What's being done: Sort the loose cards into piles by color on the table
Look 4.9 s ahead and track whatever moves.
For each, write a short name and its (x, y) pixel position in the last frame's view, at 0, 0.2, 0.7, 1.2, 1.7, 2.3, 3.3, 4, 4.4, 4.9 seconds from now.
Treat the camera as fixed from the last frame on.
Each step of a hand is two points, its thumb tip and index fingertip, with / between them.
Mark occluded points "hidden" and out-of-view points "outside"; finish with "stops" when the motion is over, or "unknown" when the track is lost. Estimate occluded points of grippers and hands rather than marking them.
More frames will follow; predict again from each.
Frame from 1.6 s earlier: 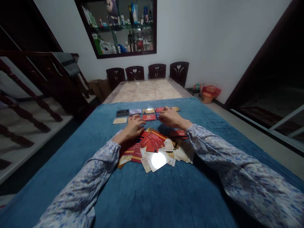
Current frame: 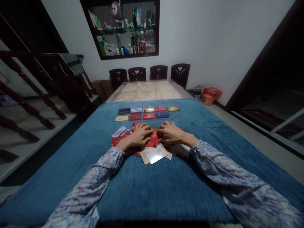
red card with gold lettering: (154, 136) (154, 136) (155, 135) (155, 132) (156, 131) (157, 130) (155, 127) stops
left hand: (151, 139)/(155, 135) (151, 139)/(154, 136) (151, 139)/(153, 139) (151, 134)/(152, 136) (149, 130)/(154, 130) (148, 130)/(152, 130) (149, 130)/(152, 132) (152, 125)/(154, 126) (148, 125)/(151, 125) (147, 128)/(150, 124)
right hand: (159, 141)/(159, 136) (159, 141)/(159, 137) (160, 139)/(161, 138) (162, 135)/(158, 134) (163, 132)/(161, 132) (164, 132)/(162, 132) (161, 126)/(159, 126) (158, 127)/(156, 125) (159, 127)/(157, 127) (161, 126)/(157, 125)

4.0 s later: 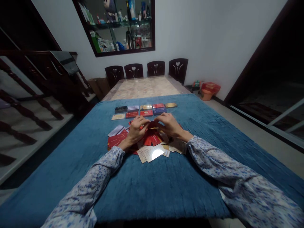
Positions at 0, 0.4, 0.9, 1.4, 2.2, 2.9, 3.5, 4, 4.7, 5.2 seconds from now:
red card with gold lettering: (152, 125) (151, 124) (151, 125) (151, 125) (152, 124) (152, 124) (154, 121) (154, 114) (156, 105) (158, 103)
left hand: (149, 123)/(151, 123) (145, 123)/(148, 122) (144, 126)/(147, 121) (143, 128)/(147, 121) (145, 129)/(147, 120) (146, 130)/(147, 122) (147, 127)/(148, 121) (147, 119)/(149, 115) (151, 110)/(151, 107) (153, 108)/(152, 107)
right hand: (155, 124)/(153, 123) (156, 125)/(154, 124) (158, 123)/(154, 122) (159, 126)/(155, 120) (160, 127)/(155, 117) (159, 129)/(156, 122) (161, 126)/(159, 121) (161, 118)/(160, 115) (164, 108)/(162, 107) (163, 106)/(162, 105)

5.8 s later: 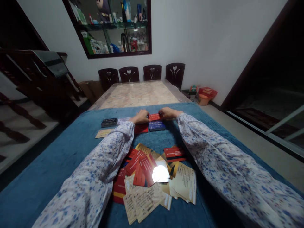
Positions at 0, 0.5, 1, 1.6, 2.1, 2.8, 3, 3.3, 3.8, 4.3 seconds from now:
left hand: (149, 121)/(149, 120) (149, 122)/(148, 120) (150, 122)/(149, 120) (149, 117)/(150, 115) (150, 119)/(151, 121) (155, 133)/(158, 135) (156, 139)/(160, 139) (160, 145)/(163, 144) (166, 151)/(165, 152) (169, 156)/(167, 156)
right hand: (162, 120)/(159, 117) (161, 121)/(159, 119) (161, 120)/(159, 118) (164, 115)/(160, 114) (164, 118)/(163, 118) (174, 132)/(172, 133) (177, 136)/(174, 137) (180, 140)/(177, 141) (179, 148)/(177, 146) (180, 154)/(176, 149)

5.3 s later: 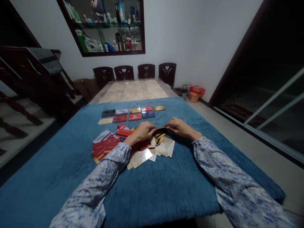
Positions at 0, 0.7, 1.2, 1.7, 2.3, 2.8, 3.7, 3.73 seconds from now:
red card with black stripe: (161, 130) (159, 124) (158, 123) (158, 123) (158, 123) (158, 123) (150, 124) (150, 124)
left hand: (155, 129)/(155, 132) (150, 126)/(155, 126) (150, 126)/(155, 121) (151, 127)/(155, 123) (152, 129)/(154, 124) (153, 129)/(154, 125) (145, 129)/(146, 125) (145, 129)/(145, 125)
right hand: (166, 128)/(163, 129) (167, 123)/(163, 120) (167, 126)/(162, 119) (166, 126)/(161, 118) (166, 126)/(162, 121) (167, 126)/(162, 120) (158, 127)/(155, 122) (158, 127)/(155, 122)

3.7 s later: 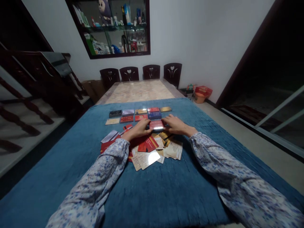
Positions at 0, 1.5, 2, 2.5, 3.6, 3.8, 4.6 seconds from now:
red card with black stripe: (156, 125) (124, 119) stops
left hand: (151, 130)/(152, 126) (122, 125)/(124, 120) (123, 124)/(125, 119) (123, 124)/(126, 120) (122, 123)/(125, 119) (124, 124)/(126, 119) (141, 136)/(142, 133)
right hand: (164, 128)/(161, 123) (134, 122)/(133, 119) (133, 122)/(133, 119) (134, 122)/(133, 120) (137, 120)/(135, 117) (140, 120)/(138, 117) (151, 131)/(148, 129)

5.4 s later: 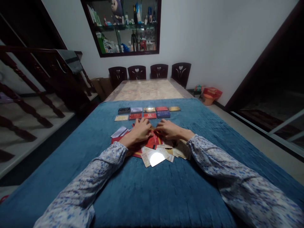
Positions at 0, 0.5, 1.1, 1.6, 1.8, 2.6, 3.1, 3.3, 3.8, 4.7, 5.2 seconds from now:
red card with rows of text: (152, 141) (155, 140) (154, 136) (153, 134) (153, 134) (152, 134) (152, 129) (151, 128) (150, 126) stops
left hand: (153, 135)/(150, 130) (161, 143)/(153, 138) (154, 139)/(151, 136) (151, 139)/(147, 139) (151, 139)/(147, 140) (149, 134)/(146, 139) (144, 129)/(146, 132) (143, 127)/(147, 129) (143, 126)/(148, 123) (143, 128)/(148, 121) (144, 130)/(148, 119)
right hand: (160, 134)/(152, 133) (160, 136)/(150, 134) (161, 134)/(153, 131) (162, 135)/(154, 131) (161, 136)/(154, 132) (159, 133)/(156, 133) (158, 126)/(155, 128) (158, 125)/(154, 125) (159, 125)/(154, 121) (158, 129)/(153, 120) (158, 129)/(154, 119)

